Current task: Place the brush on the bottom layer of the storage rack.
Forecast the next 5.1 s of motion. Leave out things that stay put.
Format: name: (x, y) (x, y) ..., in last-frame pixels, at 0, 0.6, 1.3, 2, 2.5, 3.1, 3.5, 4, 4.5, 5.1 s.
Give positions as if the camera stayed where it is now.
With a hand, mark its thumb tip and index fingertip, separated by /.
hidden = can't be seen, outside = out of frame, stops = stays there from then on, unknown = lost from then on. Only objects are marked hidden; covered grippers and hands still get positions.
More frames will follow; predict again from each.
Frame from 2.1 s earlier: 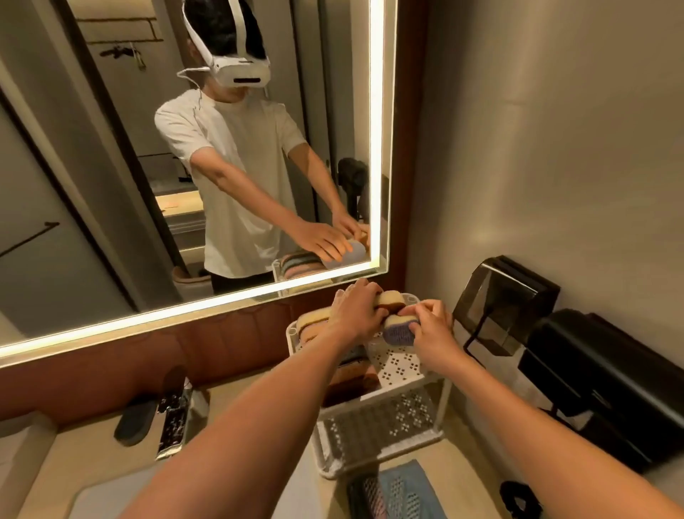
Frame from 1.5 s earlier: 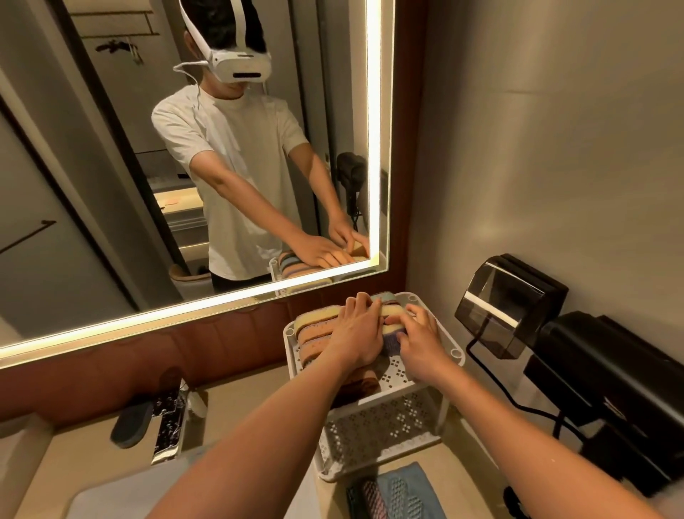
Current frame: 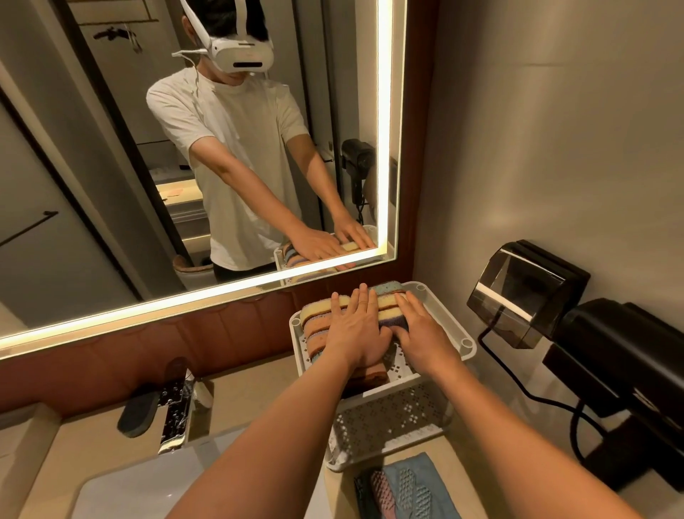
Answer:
blue and brown sponge: (139, 411) (139, 411) (139, 411) (139, 411) (139, 411) (136, 411) (132, 430) (110, 447) (102, 437) (149, 430)
left hand: (389, 319)/(372, 286) (387, 324)/(373, 286) (325, 335)/(319, 302) (135, 415)/(132, 378) (78, 449)/(84, 411) (73, 463)/(93, 443) (85, 467)/(104, 445) (84, 425)/(102, 440) (81, 434)/(87, 440) (114, 432)/(131, 428)
right hand: (391, 323)/(396, 290) (388, 325)/(397, 291) (324, 333)/(315, 299) (152, 398)/(144, 369) (87, 437)/(84, 414) (113, 466)/(115, 418) (130, 461)/(107, 440) (91, 472)/(80, 430) (94, 450)/(100, 432) (153, 423)/(142, 434)

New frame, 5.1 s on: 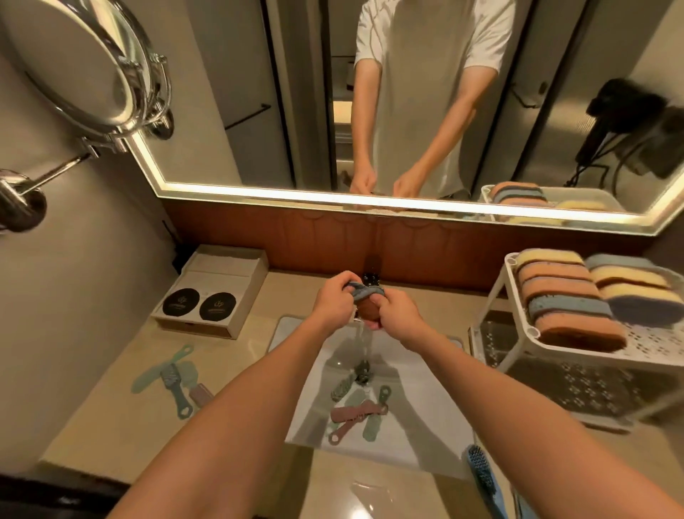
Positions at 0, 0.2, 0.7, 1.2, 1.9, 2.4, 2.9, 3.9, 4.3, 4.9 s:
blue and brown sponge: (367, 300) (382, 293) (452, 261) (609, 264) (665, 307) (637, 315) (642, 316) stops
left hand: (347, 290)/(360, 293) (368, 287)/(372, 292) (428, 241)/(421, 258) (589, 251)/(569, 277) (647, 314)/(632, 292) (632, 329)/(613, 298) (633, 336)/(619, 297) (494, 293)/(488, 257) (422, 343)/(426, 314) (357, 399)/(359, 376)
right hand: (376, 296)/(365, 301) (399, 293)/(394, 298) (470, 257)/(487, 231) (656, 258)/(652, 243) outside (638, 333)/outside (636, 332)/(683, 304) (508, 293)/(517, 260) (424, 335)/(426, 308) (375, 403)/(383, 378)

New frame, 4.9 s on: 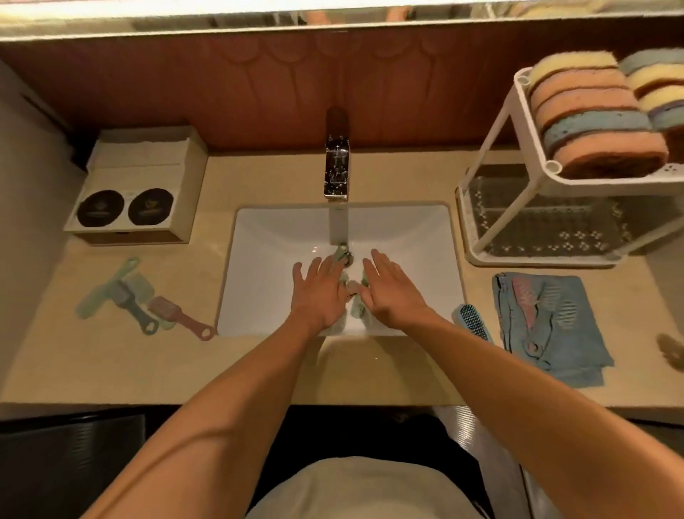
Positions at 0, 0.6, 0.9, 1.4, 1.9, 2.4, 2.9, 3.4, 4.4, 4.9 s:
small pink brush: (349, 291) (349, 291) (349, 291) (349, 291) (349, 291) (342, 293) (347, 279) (364, 253) (474, 220) (493, 213)
small green brush: (358, 304) (358, 304) (358, 304) (358, 304) (358, 304) (364, 295) (359, 300) (371, 282) (554, 261) (541, 216)
left hand: (342, 281)/(341, 258) (325, 307)/(327, 294) (326, 308)/(328, 297) (325, 310)/(336, 296) (335, 302)/(326, 303) (338, 296)/(333, 285) (347, 282)/(350, 263) (354, 262)/(365, 251) (479, 223)/(470, 221) (508, 210)/(501, 199)
right hand: (363, 282)/(368, 256) (367, 306)/(373, 281) (368, 305)/(373, 282) (368, 307)/(370, 282) (362, 321)/(354, 295) (361, 300)/(351, 297) (360, 308)/(354, 303) (372, 282)/(368, 263) (537, 264)/(523, 243) (508, 249)/(504, 212)

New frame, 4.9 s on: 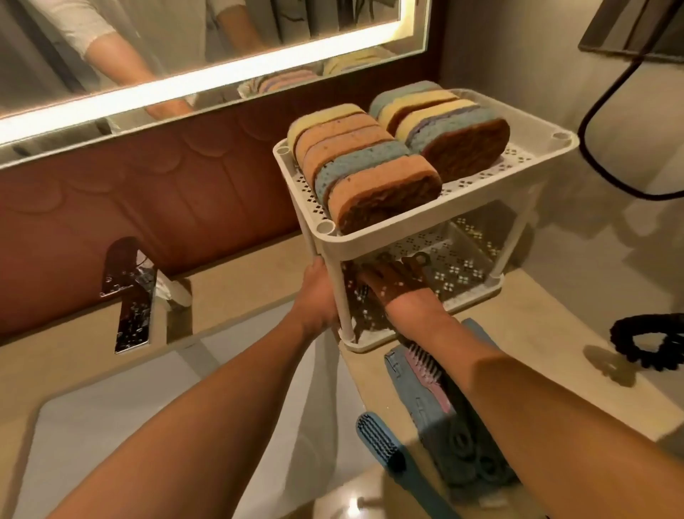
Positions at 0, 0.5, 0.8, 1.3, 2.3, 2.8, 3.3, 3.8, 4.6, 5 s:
small pink brush: (344, 280) (360, 264) (368, 256) stops
small green brush: (395, 268) (380, 269) (380, 270) (378, 260) stops
left hand: (363, 274)/(355, 264) (369, 305)/(355, 265) (369, 308)/(357, 274) (367, 317)/(361, 274) (361, 319)/(351, 288) (361, 316)/(355, 283) (364, 310)/(354, 287) (348, 306)/(342, 287) (323, 330)/(314, 292) (289, 401)/(282, 350)
right hand: (388, 314)/(364, 277) (361, 304)/(366, 277) (356, 311)/(364, 279) (364, 303)/(369, 269) (355, 304)/(357, 267) (355, 308)/(356, 272) (356, 307)/(354, 273) (355, 309)/(354, 274) (363, 321)/(368, 324) (325, 394)/(326, 366)

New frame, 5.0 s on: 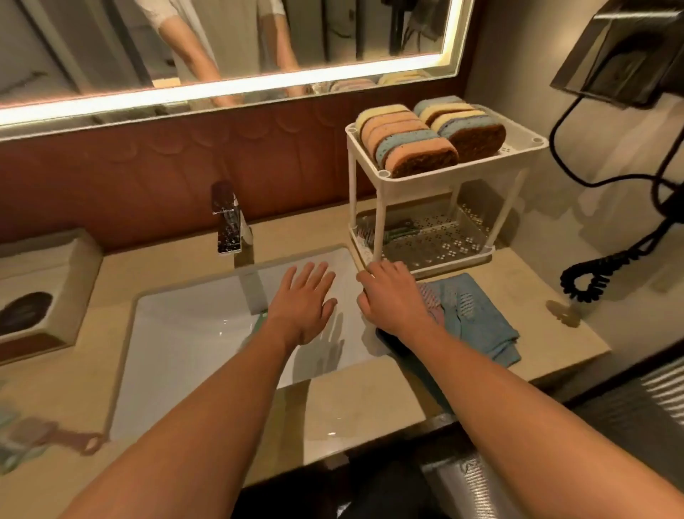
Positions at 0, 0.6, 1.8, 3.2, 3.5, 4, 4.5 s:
small pink brush: hidden (260, 367) hidden (378, 283) (422, 268) (423, 252) (412, 250)
small green brush: hidden (246, 377) (256, 376) (326, 279) (351, 263) (366, 233) (384, 231)
left hand: (336, 296)/(332, 267) (255, 346)/(252, 311) (252, 354)/(263, 341) (309, 280)/(301, 283) (336, 264)/(330, 267) (375, 249)/(372, 245) (392, 246)/(385, 232)
right hand: (362, 291)/(363, 278) (289, 329)/(279, 305) (286, 354)/(294, 346) (370, 296)/(343, 287) (402, 285)/(381, 268) (412, 260)/(399, 256) (390, 266)/(390, 241)

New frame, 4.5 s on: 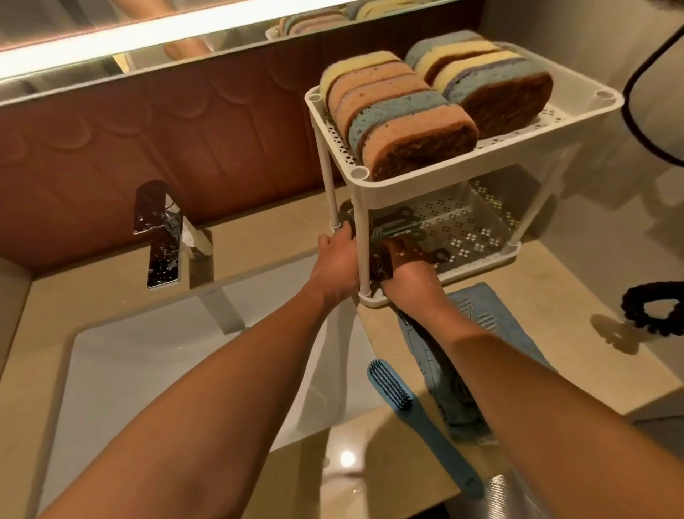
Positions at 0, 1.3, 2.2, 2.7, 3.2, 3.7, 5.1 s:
small green brush: (374, 235) (387, 237) (395, 241) stops
small pink brush: (444, 339) (444, 339) (444, 339) (444, 339) (460, 360) (432, 352) (423, 269)
small gray-blue brush: hidden hidden hidden hidden (493, 333) (468, 325) (480, 261)
left hand: (386, 255)/(376, 235) (364, 253)/(364, 249) (400, 360)/(401, 332) (443, 360)/(457, 310) (431, 349)/(443, 327) (397, 342)/(412, 326) (408, 277)/(409, 275)
right hand: (384, 279)/(383, 245) (383, 276)/(379, 262) (469, 341)/(464, 323) (475, 336)/(493, 320) (494, 333)/(499, 312) (474, 333)/(468, 309) (457, 269)/(435, 254)

